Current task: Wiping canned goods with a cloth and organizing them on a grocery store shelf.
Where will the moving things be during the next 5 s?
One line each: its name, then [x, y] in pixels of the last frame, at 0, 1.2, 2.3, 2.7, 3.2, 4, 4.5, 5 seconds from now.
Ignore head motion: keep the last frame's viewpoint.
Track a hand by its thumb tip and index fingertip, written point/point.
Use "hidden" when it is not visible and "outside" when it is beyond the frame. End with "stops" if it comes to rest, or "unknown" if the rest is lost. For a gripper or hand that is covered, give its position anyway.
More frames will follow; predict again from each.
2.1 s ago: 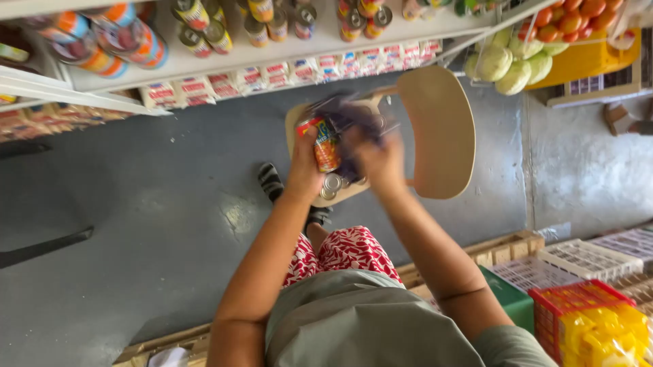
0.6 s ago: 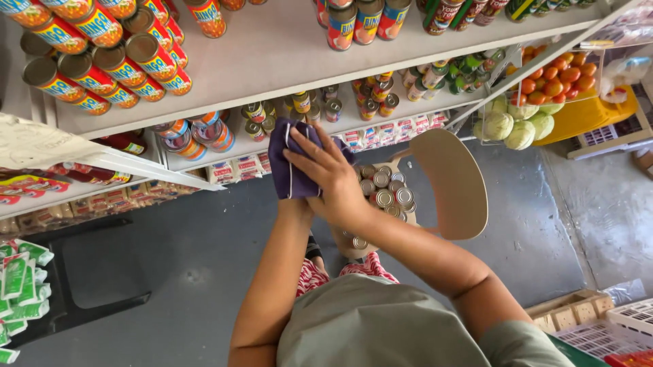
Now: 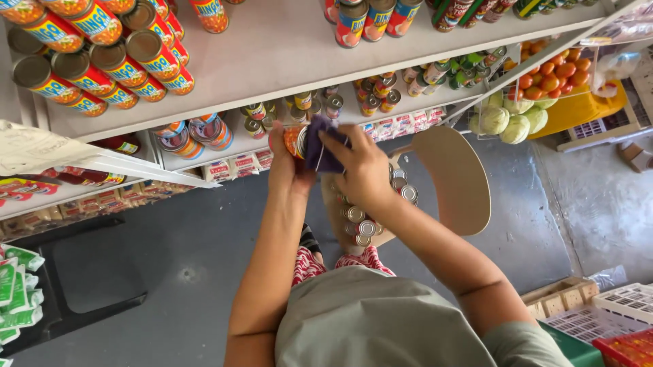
dark purple striped cloth: [323, 146] [314, 141] [347, 145] [308, 103] [308, 73] [302, 74] [327, 79] [416, 193]
orange Bingo can: [296, 141] [298, 157] [288, 145] [269, 54] [258, 9] [254, 5] hidden hidden
left hand: [271, 121]/[298, 127] [334, 164]/[306, 137] [308, 149]/[286, 129] [296, 67]/[259, 50] [283, 31]/[253, 16] [272, 38]/[257, 35] [258, 82]/[251, 67] [380, 196]/[374, 162]
right hand: [340, 160]/[321, 136] [326, 157]/[313, 133] [336, 140]/[341, 126] [282, 96]/[289, 65] [286, 54]/[286, 36] [280, 52]/[278, 33] [323, 56]/[325, 51] [421, 179]/[431, 167]

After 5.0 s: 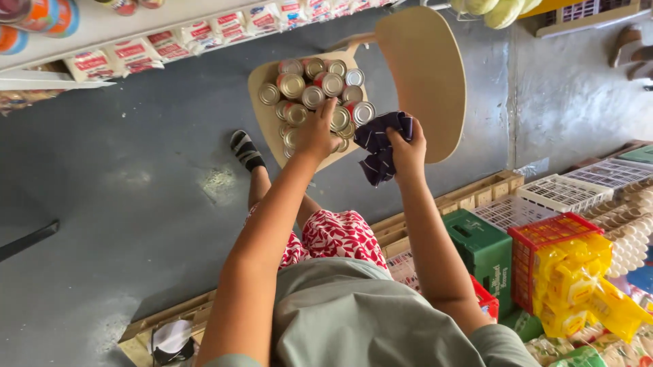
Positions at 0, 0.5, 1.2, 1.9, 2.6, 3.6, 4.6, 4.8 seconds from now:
dark purple striped cloth: [381, 145] [331, 129] [227, 180] [99, 180] [13, 221] [33, 226] [178, 147] [289, 108]
orange Bingo can: [338, 118] [298, 123] [258, 114] [135, 84] hidden hidden [105, 62] [131, 116]
left hand: [340, 141]/[334, 98] [299, 121]/[305, 114] [188, 146]/[237, 145] outside outside/[129, 5] outside/[119, 21] outside/[103, 3] [153, 103]/[88, 37]
right hand: [389, 129]/[402, 112] [330, 139]/[339, 115] [263, 189]/[221, 174] unknown

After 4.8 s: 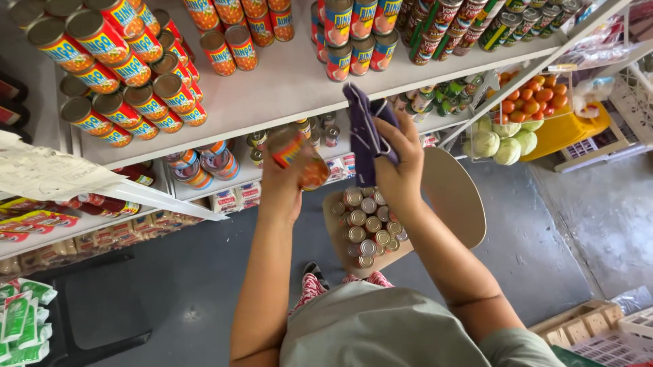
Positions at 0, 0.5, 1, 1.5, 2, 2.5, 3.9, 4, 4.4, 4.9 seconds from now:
dark purple striped cloth: [367, 133] [325, 155] [319, 154] [334, 152] [310, 153] [329, 138] [312, 105] [310, 104] [314, 102] [419, 229]
orange Bingo can: [298, 158] [309, 172] [307, 178] [302, 169] [290, 158] [278, 115] [276, 53] [275, 53] [257, 37] [257, 37]
left hand: [312, 147]/[289, 132] [332, 174]/[314, 148] [331, 184]/[314, 154] [298, 149]/[278, 151] [292, 157]/[301, 145] [285, 104]/[270, 102] [292, 80]/[278, 79] [289, 80]/[278, 78] [265, 85]/[261, 74] [385, 217]/[386, 183]
right hand: [380, 154]/[367, 123] [347, 174]/[322, 153] [341, 182]/[316, 157] [346, 170]/[333, 142] [314, 172]/[300, 141] [318, 134]/[322, 124] [295, 90]/[296, 73] [293, 90]/[293, 72] [319, 93]/[318, 71] [420, 219]/[420, 198]

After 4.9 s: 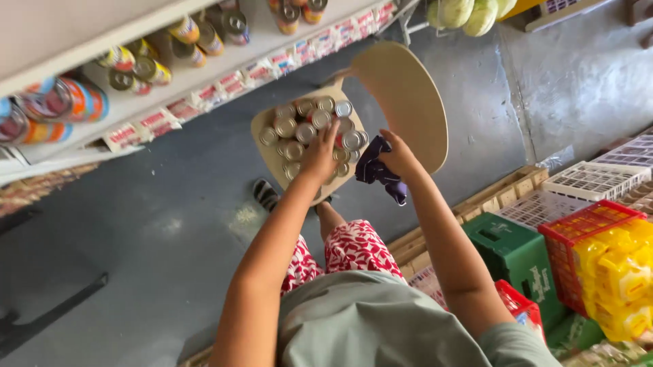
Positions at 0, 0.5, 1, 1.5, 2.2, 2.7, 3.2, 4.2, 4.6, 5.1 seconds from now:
dark purple striped cloth: [379, 169] [385, 153] [218, 220] [220, 180] [176, 233] [218, 222] [238, 191] [242, 201] [260, 184] [204, 211]
orange Bingo can: [337, 131] [325, 148] [285, 165] [211, 196] [193, 167] [183, 150] [182, 156] [203, 224] [208, 201] hidden
left hand: [340, 162]/[337, 120] [342, 155]/[313, 129] [223, 166]/[236, 150] [162, 191]/[196, 175] [151, 179]/[204, 149] [151, 145]/[195, 128] [151, 155]/[185, 135] [248, 218]/[199, 201] [228, 197]/[181, 174] [169, 182]/[208, 162]
right hand: [380, 160]/[380, 131] [379, 148]/[387, 139] [247, 226]/[196, 223] [216, 188]/[220, 185] [212, 240]/[143, 247] [249, 244]/[202, 238] [267, 212]/[228, 196] [277, 225]/[240, 206] [276, 193]/[244, 171] [243, 213]/[185, 211]

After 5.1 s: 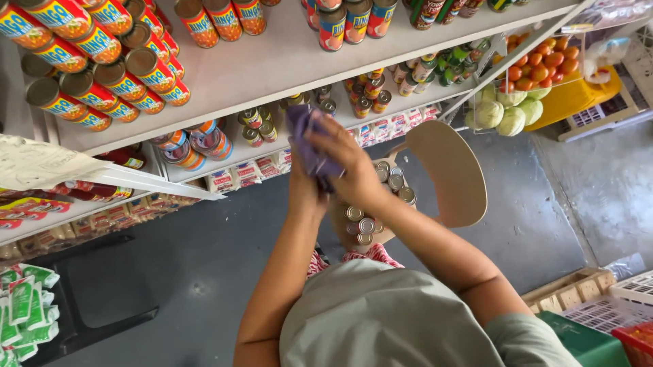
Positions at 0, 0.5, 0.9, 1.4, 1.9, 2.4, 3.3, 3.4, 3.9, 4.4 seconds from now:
dark purple striped cloth: [311, 145] [307, 153] [305, 157] [339, 145] [316, 150] [325, 152] [333, 157] [336, 136] [330, 90] [328, 85]
orange Bingo can: hidden hidden hidden [324, 174] [296, 149] [286, 146] [289, 118] [282, 98] [304, 32] [302, 26]
left hand: [286, 138]/[306, 138] [288, 138]/[316, 135] [290, 142]/[316, 141] [308, 147]/[323, 149] [270, 135]/[300, 134] [272, 133]/[288, 132] [310, 131]/[279, 118] [302, 109]/[271, 97] [320, 51]/[289, 25] [315, 47]/[299, 49]
right hand: [329, 159]/[306, 134] [314, 173]/[296, 151] [317, 177]/[293, 153] [341, 144]/[338, 132] [327, 157]/[319, 134] [325, 164]/[312, 147] [321, 135]/[326, 127] [327, 115]/[333, 104] [313, 67]/[316, 44] [311, 60]/[316, 39]

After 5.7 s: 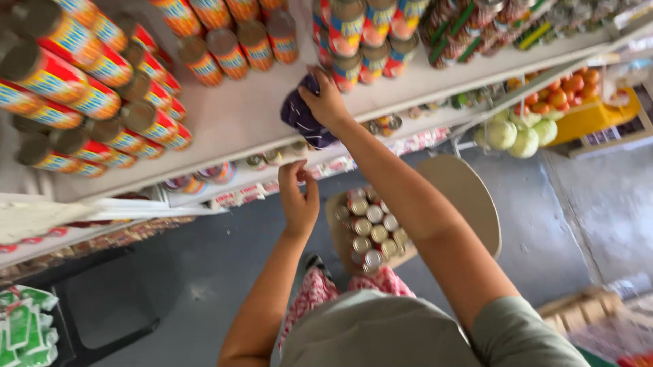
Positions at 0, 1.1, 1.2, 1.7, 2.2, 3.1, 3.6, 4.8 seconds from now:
dark purple striped cloth: [306, 114] [360, 287] [359, 287] [359, 287] [377, 240] [327, 179] [342, 175] [277, 226]
orange Bingo can: [372, 259] [335, 257] [335, 257] [334, 260] [315, 245] [310, 220] [319, 248] hidden
left hand: [309, 173]/[309, 160] [338, 271]/[323, 251] [341, 269]/[322, 252] [344, 268]/[326, 258] [306, 236]/[299, 225] [296, 118]/[300, 118] [299, 168]/[290, 125] [246, 177]/[283, 155]
right hand: [299, 90]/[307, 68] [351, 274]/[350, 252] [348, 275]/[345, 251] [345, 274]/[338, 250] [366, 241]/[368, 211] [343, 197]/[324, 174] [340, 180]/[336, 148] [288, 250]/[265, 226]

